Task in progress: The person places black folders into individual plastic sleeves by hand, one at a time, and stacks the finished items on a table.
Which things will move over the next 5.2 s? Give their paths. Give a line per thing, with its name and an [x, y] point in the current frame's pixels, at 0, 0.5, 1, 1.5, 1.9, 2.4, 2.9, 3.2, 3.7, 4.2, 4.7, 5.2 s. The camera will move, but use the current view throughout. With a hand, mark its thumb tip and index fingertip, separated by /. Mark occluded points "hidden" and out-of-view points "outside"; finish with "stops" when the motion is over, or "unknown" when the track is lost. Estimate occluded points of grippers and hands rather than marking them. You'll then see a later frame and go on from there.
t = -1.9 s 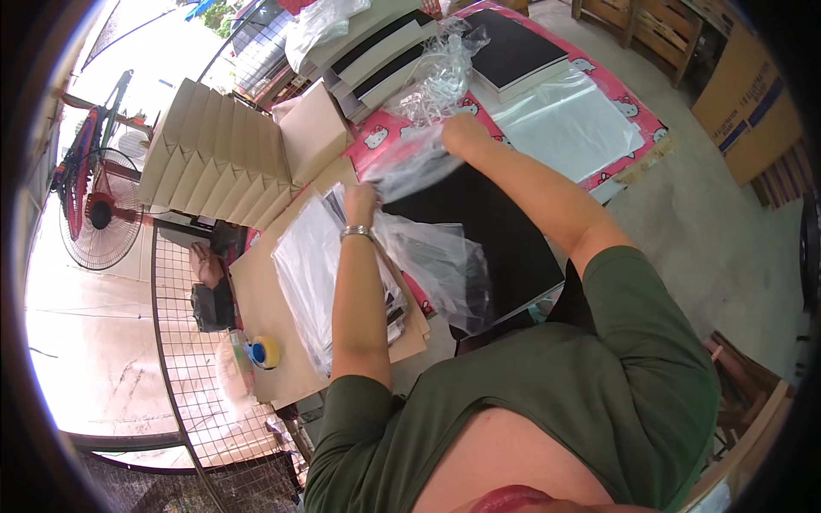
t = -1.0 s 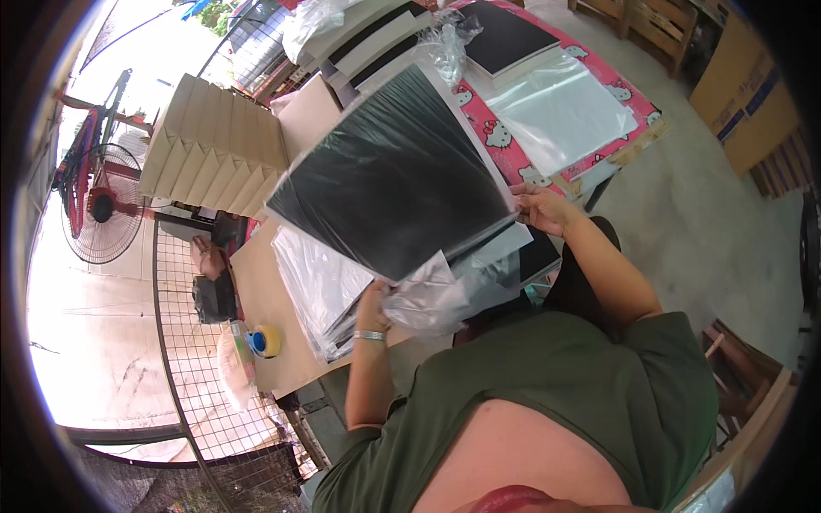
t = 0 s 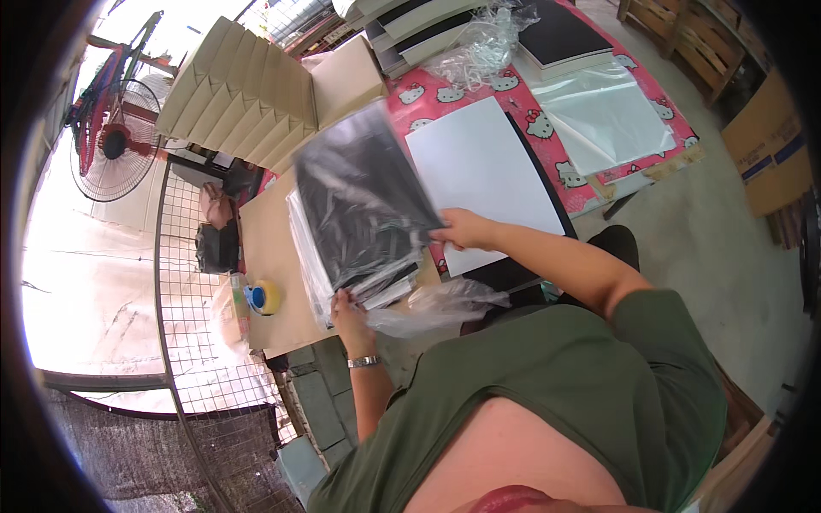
black folder sheet: [363, 199] [341, 214] stops
clear plastic sleeve: [363, 203] [341, 216] stops
clear plastic sleeve: [436, 305] [394, 291] [571, 195] [657, 173] [568, 131] [472, 94] [431, 79] [466, 60] [562, 291] [536, 338] [571, 301] [410, 136]
white folder sheet: [485, 180] [485, 180] [485, 180] [485, 180] [485, 180] [485, 180] [468, 178] [495, 128] [524, 296] [515, 346] [544, 326] [405, 138]
left hand: [342, 292]/[348, 292] [390, 287]/[378, 260] [442, 212]/[430, 191] [422, 254]/[435, 245] [411, 235]/[422, 227] [386, 156]/[395, 151] [371, 122]/[375, 127] [304, 156]/[317, 153] [439, 263]/[450, 268] [430, 266]/[435, 263] [432, 287]/[427, 271] [415, 247]/[409, 240]
right hand: [434, 236]/[435, 234] [395, 251]/[398, 230] [476, 178]/[476, 183] [531, 147]/[523, 161] [528, 110]/[524, 124] [504, 96]/[493, 89] [477, 71]/[479, 78] [538, 49]/[514, 44] [579, 211]/[575, 202] [558, 232]/[558, 231] [598, 274]/[584, 250] [494, 190]/[500, 179]

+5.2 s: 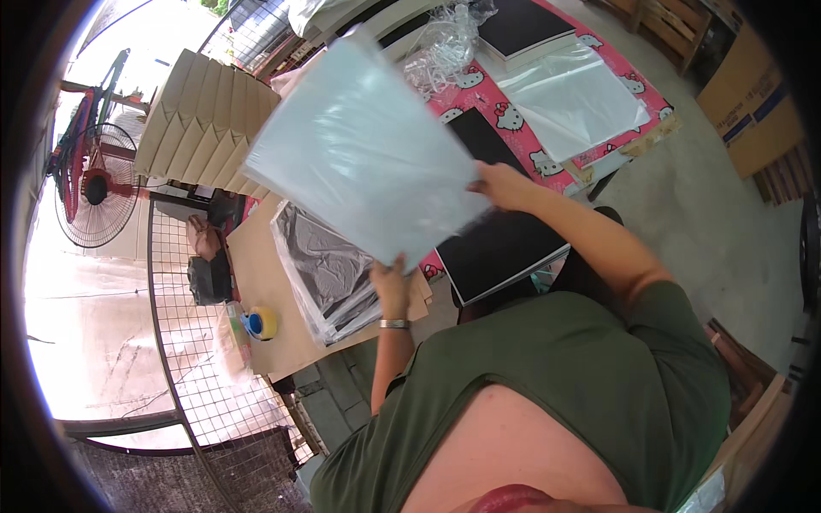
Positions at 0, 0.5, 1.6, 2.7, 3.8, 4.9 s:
clear plastic sleeve: [366, 154] [334, 234] stops
white folder sheet: [366, 154] [334, 234] stops
clear plastic sleeve: hidden hidden hidden hidden [453, 191] [419, 126]
bunch of clear plastic sleeves: hidden hidden [524, 202] [473, 201] [488, 256] [440, 227]
left hand: [400, 255]/[392, 249] [304, 311]/[300, 309] [485, 184]/[485, 176] [419, 181]/[411, 159] [368, 253]/[383, 244] [376, 152]/[377, 155]
right hand: [470, 189]/[475, 177] [401, 227]/[396, 215] [503, 161]/[498, 146] [456, 138]/[466, 138] [519, 155]/[522, 162] [465, 88]/[467, 87]

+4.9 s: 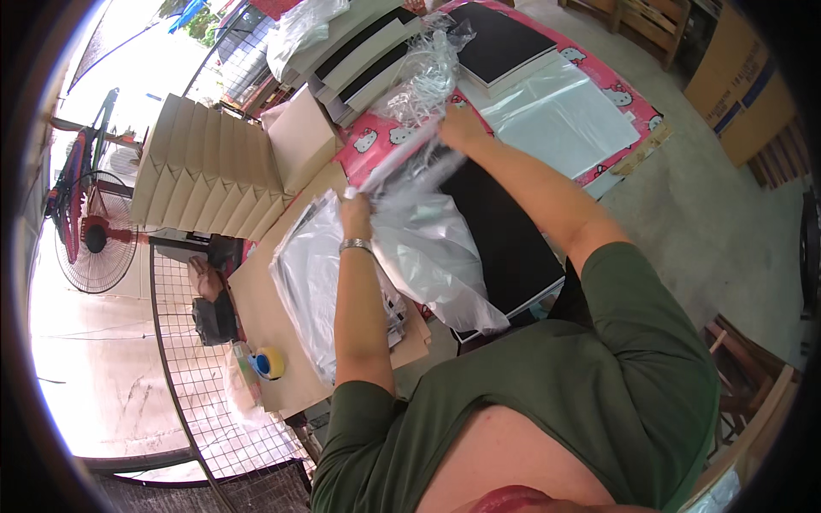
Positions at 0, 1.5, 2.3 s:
black folder sheet: [494, 237] [495, 307] [316, 281]
clear plastic sleeve: [408, 164] [495, 308] [317, 284]
bunch of clear plastic sleeves: [436, 263] hidden [365, 333]
left hand: [368, 193]/[369, 195] [428, 290]/[425, 289] [356, 317]/[342, 297]
right hand: [451, 122]/[453, 119] [503, 230]/[501, 218] [370, 310]/[354, 268]

